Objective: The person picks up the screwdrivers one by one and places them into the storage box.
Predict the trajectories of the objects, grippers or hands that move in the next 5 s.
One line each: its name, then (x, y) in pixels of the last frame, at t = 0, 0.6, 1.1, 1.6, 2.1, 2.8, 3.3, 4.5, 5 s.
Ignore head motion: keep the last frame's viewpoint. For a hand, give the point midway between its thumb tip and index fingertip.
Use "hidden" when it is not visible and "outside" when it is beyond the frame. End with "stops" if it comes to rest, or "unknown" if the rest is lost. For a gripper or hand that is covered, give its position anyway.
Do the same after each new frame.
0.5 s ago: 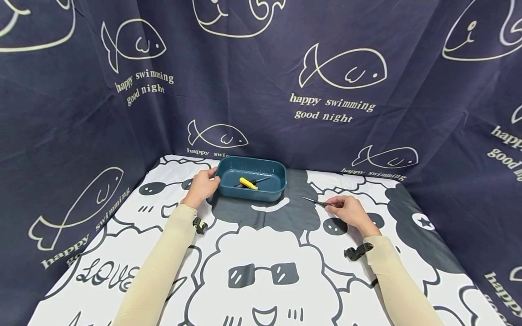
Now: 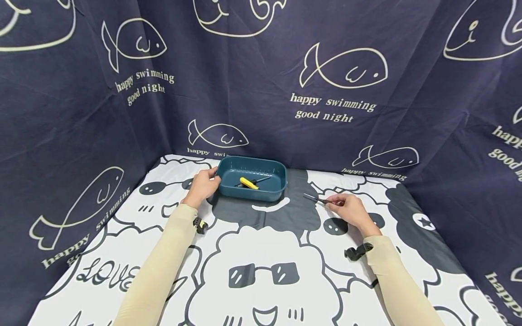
small black screwdriver: (321, 200) (320, 196) (319, 192) (319, 188) (313, 181) (301, 172) (287, 168) (266, 175) (265, 175)
right hand: (333, 204) (333, 200) (333, 197) (333, 192) (328, 186) (313, 177) (298, 173) (276, 179) (273, 179)

